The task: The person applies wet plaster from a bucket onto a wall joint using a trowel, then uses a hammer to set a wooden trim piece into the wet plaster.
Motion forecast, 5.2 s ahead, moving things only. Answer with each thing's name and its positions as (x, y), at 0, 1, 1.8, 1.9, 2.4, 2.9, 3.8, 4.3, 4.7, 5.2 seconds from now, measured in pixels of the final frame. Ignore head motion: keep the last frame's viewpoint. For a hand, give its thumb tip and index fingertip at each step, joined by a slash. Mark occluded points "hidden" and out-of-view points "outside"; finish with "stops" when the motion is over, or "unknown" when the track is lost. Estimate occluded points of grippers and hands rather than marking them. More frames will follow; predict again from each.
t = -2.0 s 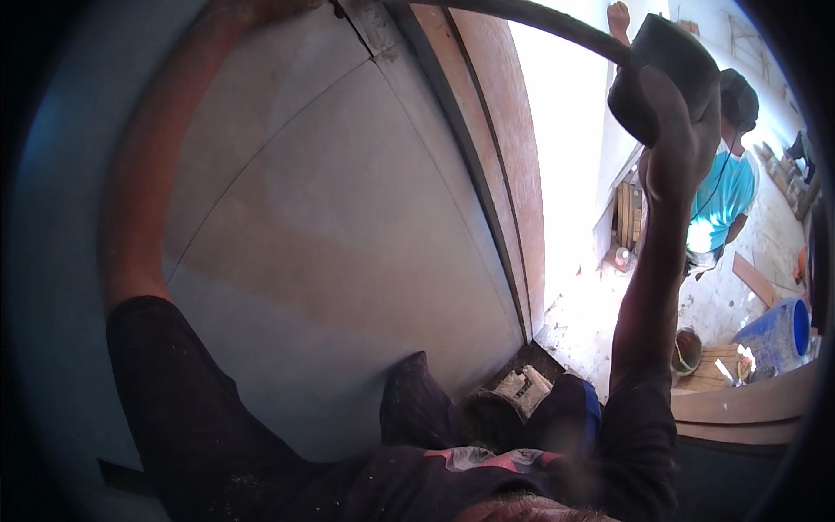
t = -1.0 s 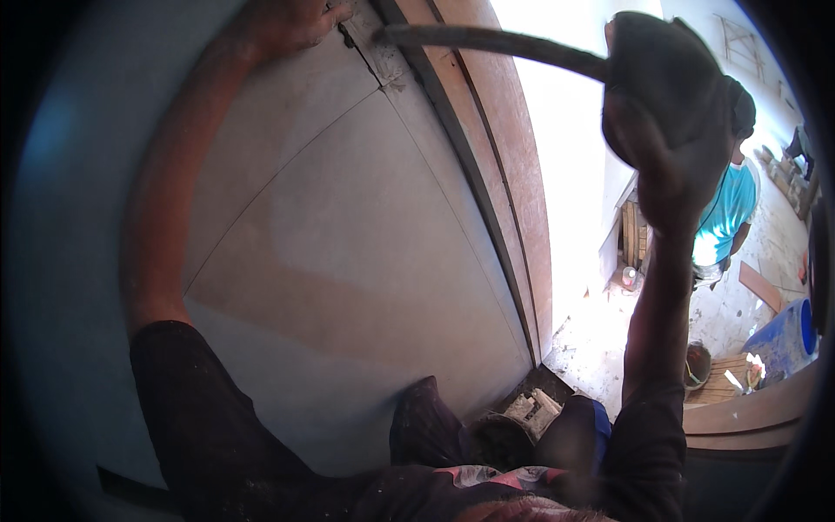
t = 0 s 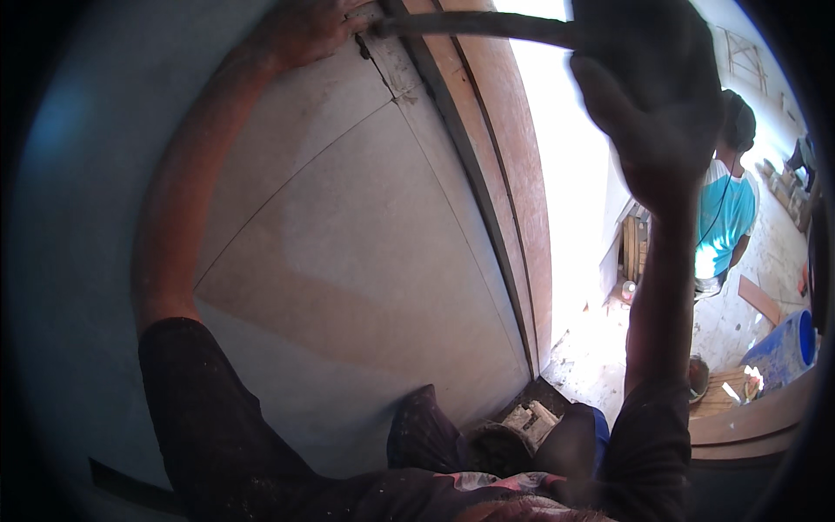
rubber mallet with wooden handle: (569, 34) (598, 47) (576, 59) (578, 62) (539, 5) (550, 38) (639, 139) (639, 142) (635, 148) (653, 146)
left hand: (359, 22)/(371, 1) (363, 24)/(364, 9) (363, 26)/(360, 9) (357, 25)/(358, 3) (334, 26)/outside (337, 30)/outside (402, 148)/(411, 122) (454, 242)/(457, 213) (437, 178)/(433, 139) (371, 83)/(359, 47)
right hand: (595, 65)/outside (597, 78)/outside (600, 82)/(629, 15) (593, 89)/(633, 17) (578, 40)/outside (574, 72)/outside (668, 182)/(700, 125) (679, 180)/(711, 128) (672, 187)/(702, 128) (689, 186)/(718, 136)

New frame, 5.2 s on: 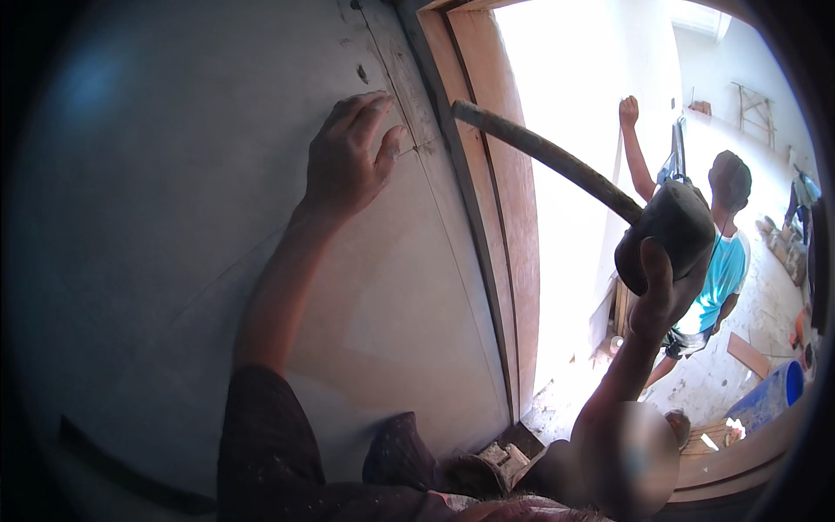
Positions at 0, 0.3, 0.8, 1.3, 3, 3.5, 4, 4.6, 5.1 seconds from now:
rubber mallet with wooden handle: (625, 207) (629, 210) (602, 192) (504, 87) (169, 455) outside outside outside hidden
narrow metal trowel: hidden hidden hidden hidden (520, 415) outside (475, 518) (490, 514) (526, 503)
left hand: (399, 132)/(393, 100) (414, 176)/(416, 145) (423, 148)/(419, 112) (411, 143)/(411, 103) (165, 407)/(212, 423) outside outside outside outside
right hand: (649, 241)/(690, 197) (652, 240)/(690, 199) (638, 224)/(670, 187) (606, 52)/(616, 95) (519, 409)/(536, 442) outside (461, 520)/outside outside/(501, 516) (539, 512)/(545, 497)

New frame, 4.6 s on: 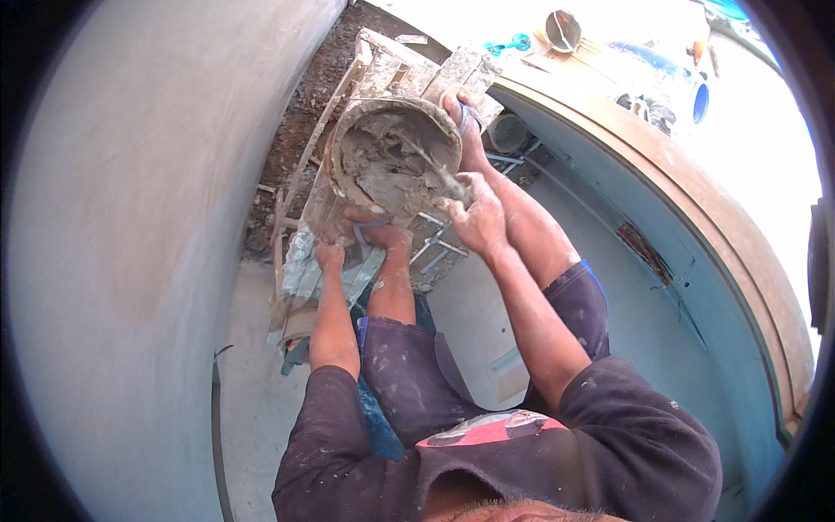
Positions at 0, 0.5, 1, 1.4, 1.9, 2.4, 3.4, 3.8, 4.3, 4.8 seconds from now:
narrow metal trowel: (446, 180) (488, 156) (640, 210) hidden hidden hidden hidden hidden hidden hidden
left hand: (341, 238)/(322, 237) (334, 238)/(313, 237) (337, 324)/(313, 310) (300, 416)/(269, 390) (309, 444)/(278, 422) (291, 435)/(259, 411) (312, 458)/(279, 434) (324, 455)/(287, 426) outside unknown
right hand: (456, 199)/(462, 180) (509, 167)/(512, 145) (654, 229)/(609, 235) unknown

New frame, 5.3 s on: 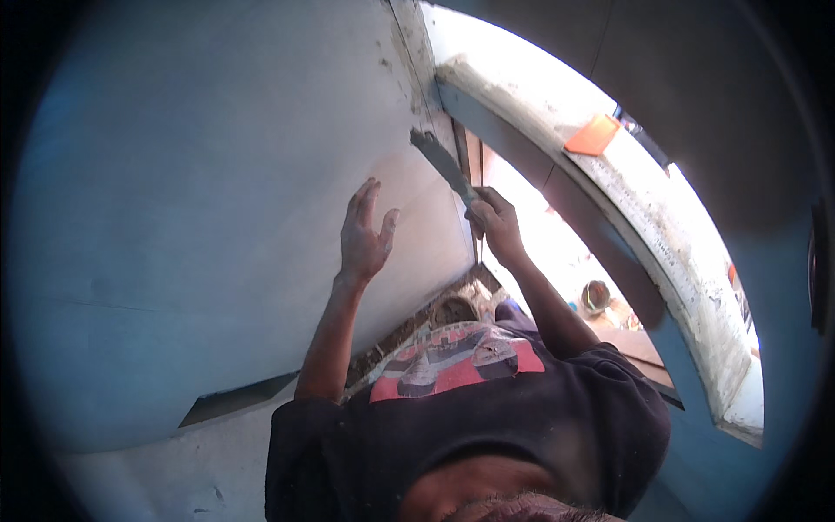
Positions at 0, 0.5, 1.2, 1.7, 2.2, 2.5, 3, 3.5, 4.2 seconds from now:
rubber mallet with wooden handle: hidden hidden (407, 361) (408, 356) (413, 330) (429, 273) (475, 181) (566, 121) (533, 100)
narrow metal trowel: (446, 166) (483, 300) (480, 317) (471, 320) (464, 316) hidden hidden hidden hidden
left hand: (397, 216)/(379, 186) (420, 392)/(401, 390) (412, 362)/(401, 361) (406, 365)/(402, 358) (413, 324)/(409, 327) (415, 259)/(413, 266) (439, 156)/(448, 134) (422, 70)/(433, 39) (419, 62)/(428, 35)
right hand: (478, 202)/(467, 198) (490, 310)/(494, 309) (490, 323)/(486, 317) (480, 329)/(478, 320) (463, 325)/(476, 319) (463, 282)/(462, 282) (520, 221)/(510, 198) (569, 168)/(654, 153) (524, 142)/(619, 122)

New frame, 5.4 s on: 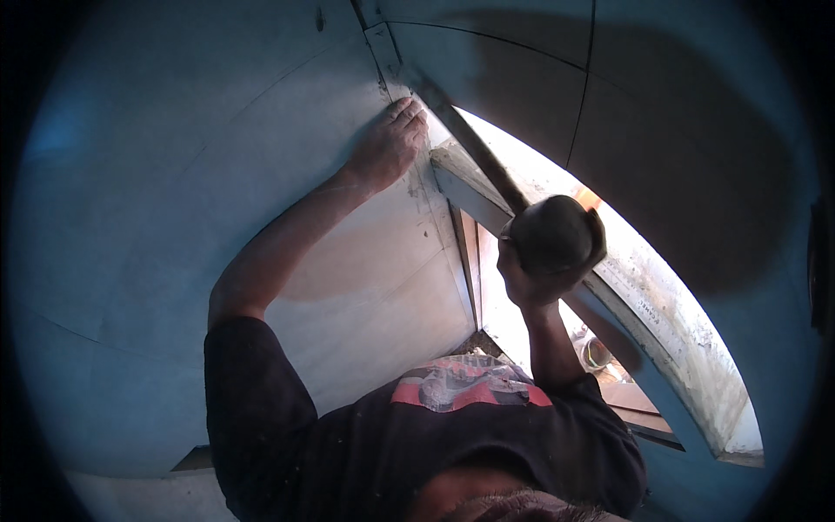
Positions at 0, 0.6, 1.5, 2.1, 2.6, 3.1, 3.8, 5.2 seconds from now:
rubber mallet with wooden handle: (511, 196) (510, 196) (505, 192) (521, 208) (519, 236) (508, 230) (504, 221) (515, 278)
left hand: (415, 143)/(420, 119) (414, 141)/(422, 116) (413, 141)/(420, 118) (411, 141)/(415, 122) (411, 136)/(418, 116) (408, 137)/(417, 119) (410, 140)/(418, 115) (416, 213)/(422, 188)
right hand: (494, 243)/(582, 212) (495, 236)/(572, 207) (493, 242)/(578, 211) (509, 252)/(601, 222) (511, 278)/(587, 241) (499, 266)/(573, 226) (504, 259)/(571, 218) (511, 306)/(574, 269)

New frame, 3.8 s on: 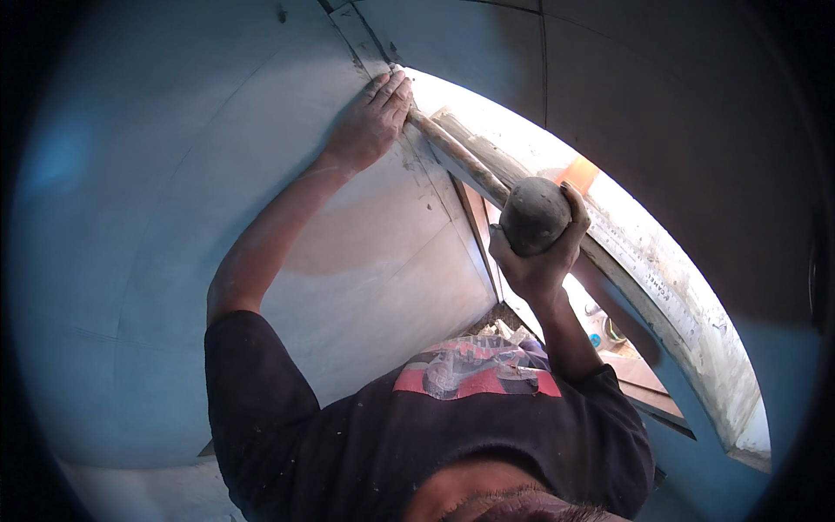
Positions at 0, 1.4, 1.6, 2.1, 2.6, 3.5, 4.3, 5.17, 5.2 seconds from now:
rubber mallet with wooden handle: (496, 189) (513, 250) (518, 266) (525, 261) (512, 254) (470, 342) (422, 423) (426, 386) (426, 386)
narrow metal trowel: hidden hidden hidden hidden hidden hidden (490, 368) (494, 278) (495, 288)
left hand: (401, 114)/(408, 88) (416, 186)/(421, 161) (421, 188)/(429, 163) (424, 200)/(435, 177) (422, 202)/(433, 180) (464, 361)/(461, 344) (424, 433)/(421, 427) (428, 398)/(422, 394) (428, 399)/(421, 397)
right hand: (499, 229)/(567, 184) (510, 279)/(574, 240) (515, 290)/(565, 256) (541, 269)/(550, 267) (528, 260)/(536, 257) (484, 331)/(493, 331) (505, 366)/(507, 360) (508, 297)/(509, 295) (508, 304)/(510, 303)

